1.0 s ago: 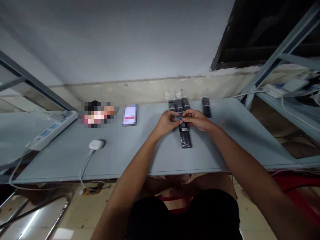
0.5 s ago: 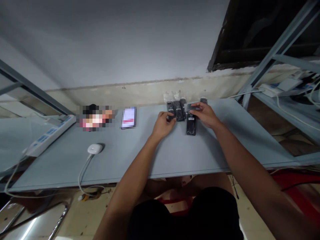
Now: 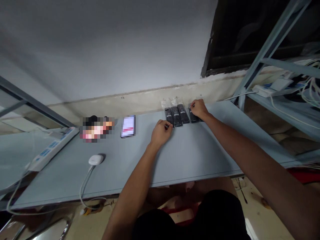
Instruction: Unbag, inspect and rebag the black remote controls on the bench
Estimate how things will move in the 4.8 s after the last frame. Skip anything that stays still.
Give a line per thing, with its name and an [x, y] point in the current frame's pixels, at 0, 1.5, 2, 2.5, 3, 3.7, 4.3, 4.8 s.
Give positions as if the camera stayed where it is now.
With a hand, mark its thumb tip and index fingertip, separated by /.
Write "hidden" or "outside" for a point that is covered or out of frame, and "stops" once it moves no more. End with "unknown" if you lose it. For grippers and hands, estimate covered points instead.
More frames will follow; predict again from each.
black remote control: [183, 114] [179, 113] [170, 114] [173, 120] [175, 123] [176, 130] [185, 121] [195, 111]
clear plastic sleeve bag: [183, 113] [183, 112] [172, 115] [172, 120] [161, 120] [159, 131] [160, 132] [166, 135]
left hand: [171, 126]/[171, 127] [168, 117]/[163, 114] [153, 112]/[154, 108] [153, 112]/[152, 109] [141, 111]/[137, 108] [173, 135]/[178, 124] [167, 132]/[171, 125] [175, 139]/[176, 128]
right hand: [193, 106]/[190, 107] [182, 113]/[184, 113] [184, 112]/[183, 117] [185, 117]/[178, 118] [183, 126]/[181, 122] [184, 131]/[179, 127] [191, 118]/[193, 116] [193, 106]/[192, 104]

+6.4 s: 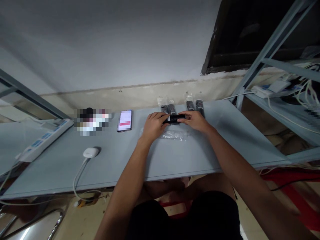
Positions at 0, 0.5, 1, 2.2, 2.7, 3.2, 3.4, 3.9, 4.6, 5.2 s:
left hand: [167, 123]/[170, 115] [157, 121]/[160, 113] [158, 122]/[161, 114] [158, 122]/[162, 115] [158, 122]/[162, 115] [159, 122]/[162, 115] [159, 122]/[162, 115] [158, 122]/[162, 115] [158, 122]/[162, 115] [162, 123]/[167, 115]
right hand: [177, 120]/[178, 116] [182, 116]/[181, 115] [182, 119]/[181, 110] [182, 119]/[181, 110] [182, 120]/[180, 110] [182, 120]/[180, 111] [182, 120]/[180, 111] [182, 120]/[180, 111] [182, 120]/[180, 110] [180, 113]/[179, 117]

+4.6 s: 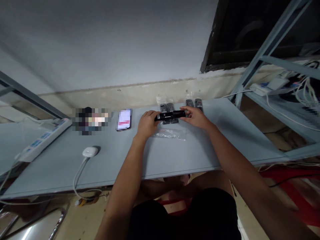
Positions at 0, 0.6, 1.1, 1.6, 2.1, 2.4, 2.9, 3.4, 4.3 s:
black remote control: [170, 115] [171, 116] [175, 120] [179, 106] [183, 109] [182, 111] [179, 110] [175, 115] [169, 149]
clear plastic sleeve bag: [165, 134] [165, 134] [165, 134] [165, 134] [159, 132] [157, 130] [159, 130] [167, 144] [170, 145]
left hand: [157, 121]/[161, 113] [161, 122]/[166, 113] [170, 123]/[176, 117] [180, 130]/[181, 119] [173, 134]/[174, 126] [170, 130]/[171, 120] [170, 124]/[168, 115] [170, 119]/[171, 118] [173, 120]/[171, 123]
right hand: [181, 119]/[179, 109] [179, 112]/[178, 115] [176, 117]/[183, 119] [182, 113]/[182, 110] [179, 114]/[182, 104] [179, 116]/[184, 100] [173, 115]/[192, 95] [177, 118]/[182, 98] [170, 127]/[173, 132]

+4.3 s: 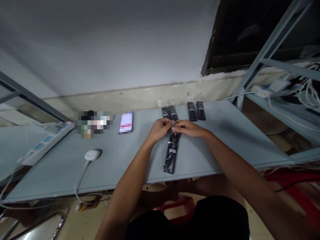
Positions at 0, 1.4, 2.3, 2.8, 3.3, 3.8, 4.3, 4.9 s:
black remote control: [171, 152] [172, 147] [178, 141] [180, 134] [183, 113] [184, 107] stops
black remote control: [173, 113] [173, 113] [173, 113] [173, 113] [173, 113] [171, 117] [165, 113] [160, 108]
clear plastic sleeve bag: [172, 148] [173, 142] [178, 138] [180, 132] [183, 112] [183, 106] stops
clear plastic sleeve bag: [172, 112] [172, 112] [172, 112] [172, 112] [172, 112] [171, 115] [171, 110] [163, 112]
left hand: [175, 122]/[173, 126] [175, 124]/[173, 128] [171, 121]/[173, 123] [175, 125]/[172, 118] [167, 122]/[169, 121] [167, 125]/[170, 124] [171, 121]/[168, 118] [147, 106]/[144, 102]
right hand: [172, 129]/[175, 134] [177, 118]/[177, 117] [177, 123]/[177, 123] [177, 123]/[179, 117] [182, 106]/[181, 106] [169, 113]/[173, 111] [174, 108]/[175, 109] [180, 112]/[176, 114]

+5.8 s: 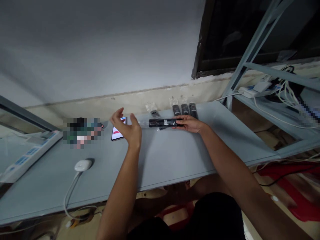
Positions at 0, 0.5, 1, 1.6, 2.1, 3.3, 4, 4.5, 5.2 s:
black remote control: [166, 123] [169, 128] [184, 113] [167, 115] [167, 124] [159, 121] stops
clear plastic sleeve bag: [153, 123] [146, 134] [149, 136] [154, 139] [157, 141] stops
left hand: [134, 113]/[124, 109] [161, 135]/[166, 125] [161, 137]/[163, 127] [172, 141]/[171, 128] [164, 129]/[168, 121] [151, 128]/[153, 120] stops
right hand: [175, 123]/[172, 119] [175, 128]/[172, 125] [179, 106]/[180, 106] [170, 119]/[173, 115] [168, 127]/[167, 124] [173, 123]/[171, 113] [174, 124]/[172, 116] [174, 124]/[172, 116] [173, 119]/[172, 114]

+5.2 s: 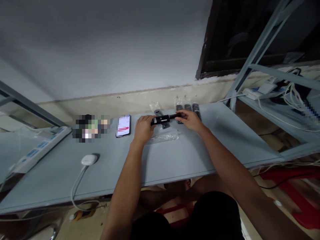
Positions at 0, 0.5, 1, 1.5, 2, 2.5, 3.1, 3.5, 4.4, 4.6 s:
black remote control: [165, 119] [166, 122] [169, 124] [172, 116] [180, 114] [181, 116] [174, 117] [174, 119] [170, 127] [169, 135]
clear plastic sleeve bag: [160, 138] [160, 138] [160, 138] [160, 138] [157, 138] [154, 137] [157, 142] [163, 146] [166, 150] [167, 148]
left hand: [154, 125]/[157, 118] [162, 127]/[165, 119] [167, 128]/[170, 120] [171, 126]/[171, 117] [169, 140]/[169, 129] [169, 135]/[168, 125] [173, 132]/[170, 120] [168, 123]/[169, 123] stops
right hand: [176, 119]/[175, 114] [172, 119]/[173, 120] [172, 124]/[180, 122] [174, 118]/[173, 111] [178, 116]/[192, 98] [178, 118]/[185, 100] [172, 120]/[185, 102] [173, 119]/[180, 102] [172, 125]/[171, 111] [171, 125]/[169, 118]

